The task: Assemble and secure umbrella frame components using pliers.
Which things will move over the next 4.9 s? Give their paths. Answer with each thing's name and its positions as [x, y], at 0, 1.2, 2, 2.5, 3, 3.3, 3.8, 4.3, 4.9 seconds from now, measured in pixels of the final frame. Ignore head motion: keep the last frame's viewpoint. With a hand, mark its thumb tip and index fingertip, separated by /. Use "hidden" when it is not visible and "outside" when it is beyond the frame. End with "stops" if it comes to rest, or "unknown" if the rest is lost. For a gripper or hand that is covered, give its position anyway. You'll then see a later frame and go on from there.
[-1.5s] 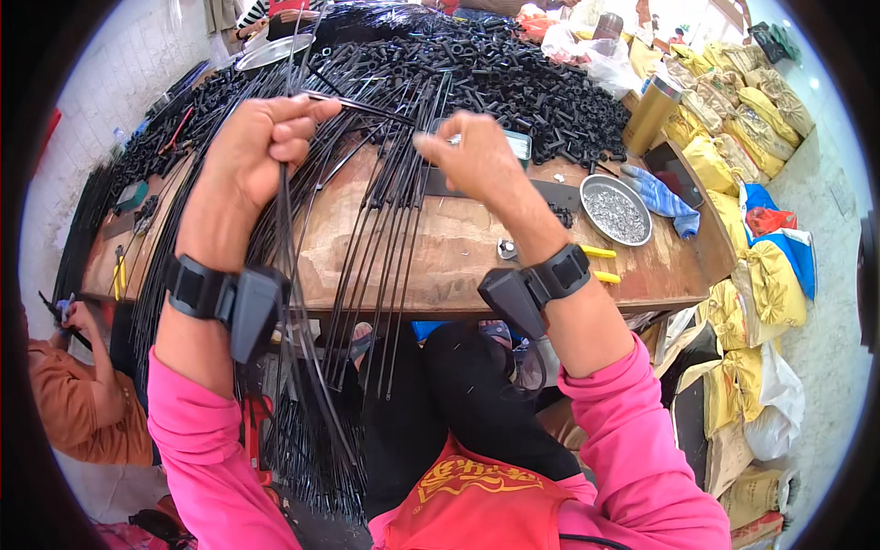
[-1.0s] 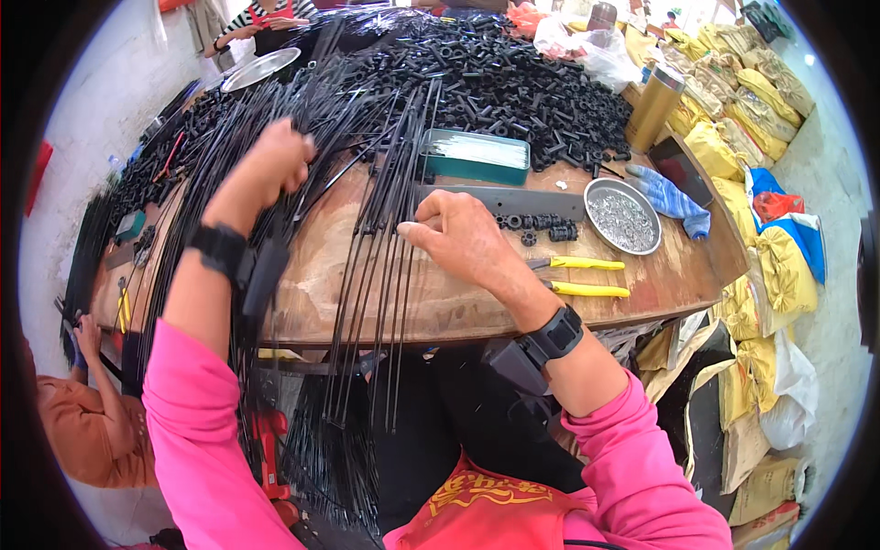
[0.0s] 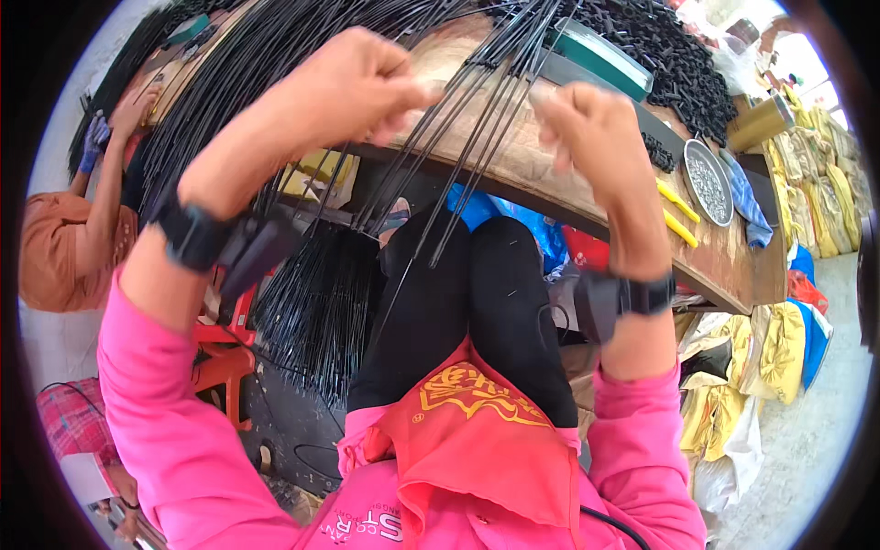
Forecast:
black umbrella rib frame: [477, 106] [477, 106] [478, 89] [489, 97] [509, 112] [588, 105] [656, 122] [576, 124] [560, 99]
left hand: [431, 96]/[404, 118] [239, 152]/[245, 169] [477, 25]/[478, 17] outside [470, 26]/outside outside [466, 12]/outside outside unknown
right hand: [532, 108]/[548, 145] [526, 165]/[531, 175] [480, 67]/[544, 41] [511, 58]/[520, 58] [515, 57]/[528, 57] [574, 41]/[578, 37] [647, 58]/[653, 57] [582, 133]/[578, 85] [514, 177]/[475, 181]

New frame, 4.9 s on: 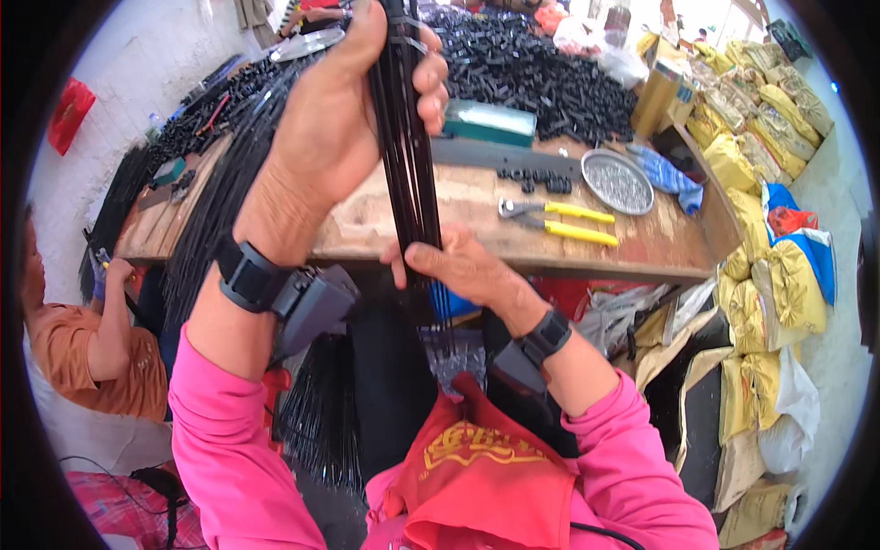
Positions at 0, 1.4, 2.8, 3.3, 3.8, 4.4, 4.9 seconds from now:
black umbrella rib frame: [411, 186] [397, 320] [337, 333] [303, 319] [303, 319] [344, 307] [372, 284]
left hand: [364, 2]/[444, 41] [339, 296]/[392, 273] [230, 328]/[283, 277] [228, 325]/[281, 276] [251, 314]/[296, 282] [292, 296]/[344, 260] [334, 277]/[389, 252]
right hand: [404, 252]/[389, 263] [440, 347]/[427, 337] [423, 319]/[422, 325] [415, 316]/[416, 316] [413, 318]/[413, 317] [372, 296]/[376, 274] [350, 232]/[375, 247]

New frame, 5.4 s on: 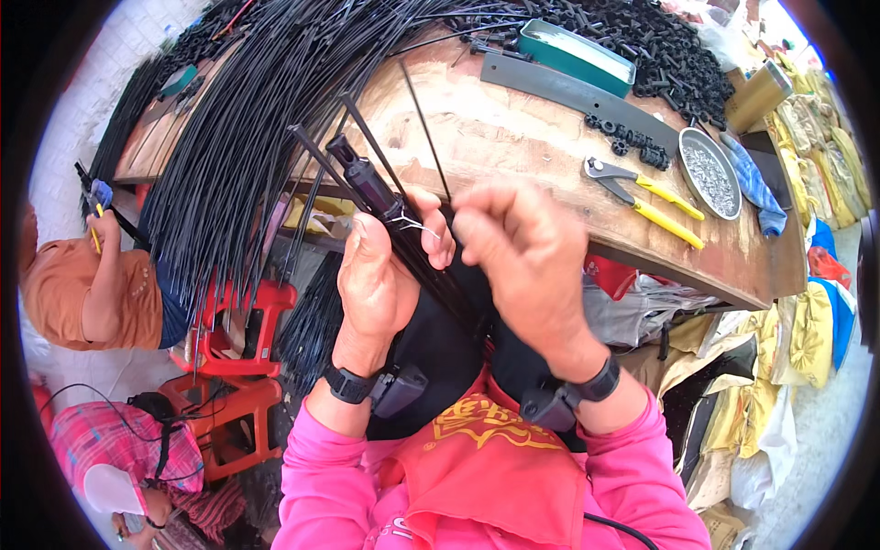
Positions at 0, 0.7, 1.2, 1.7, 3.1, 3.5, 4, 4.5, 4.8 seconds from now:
black umbrella rib frame: [413, 247] [371, 260] [381, 261] [387, 269] [402, 242] [403, 271] [404, 261] [391, 267] [396, 268]
yellow-handled pliers: [642, 195] [642, 195] [642, 195] [642, 195] [642, 195] [650, 199] [467, 357] [451, 366] [469, 366]
left hand: [350, 215]/[433, 201] [297, 239]/[367, 215] [318, 239]/[383, 219] [307, 238]/[391, 225] [374, 229]/[428, 222] [363, 245]/[420, 232] [364, 259]/[434, 245] [352, 276]/[428, 258] [376, 286]/[436, 266]
right hand: [459, 219]/[460, 215] [417, 275]/[422, 271] [426, 277]/[433, 281] [418, 301]/[428, 284] [652, 229]/[671, 211] [667, 230]/[679, 220] [499, 400]/[444, 392] [502, 383]/[433, 392] [519, 363]/[476, 393]

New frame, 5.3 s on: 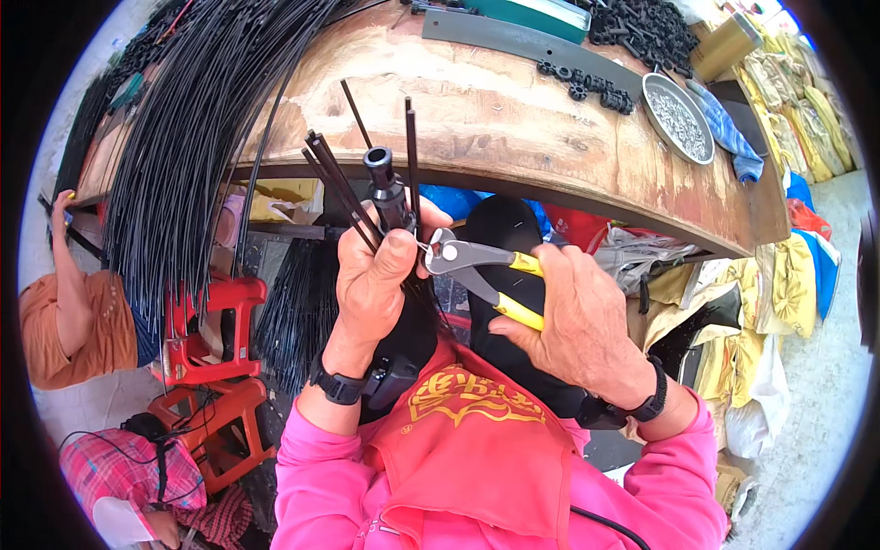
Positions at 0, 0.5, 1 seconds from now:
yellow-handled pliers: [506, 282] [493, 312] [485, 318]
left hand: [402, 236]/[439, 221] [377, 250]/[438, 234] [397, 236]/[439, 234]
right hand: [509, 322]/[542, 255] [535, 361]/[531, 338] [503, 384]/[517, 331]

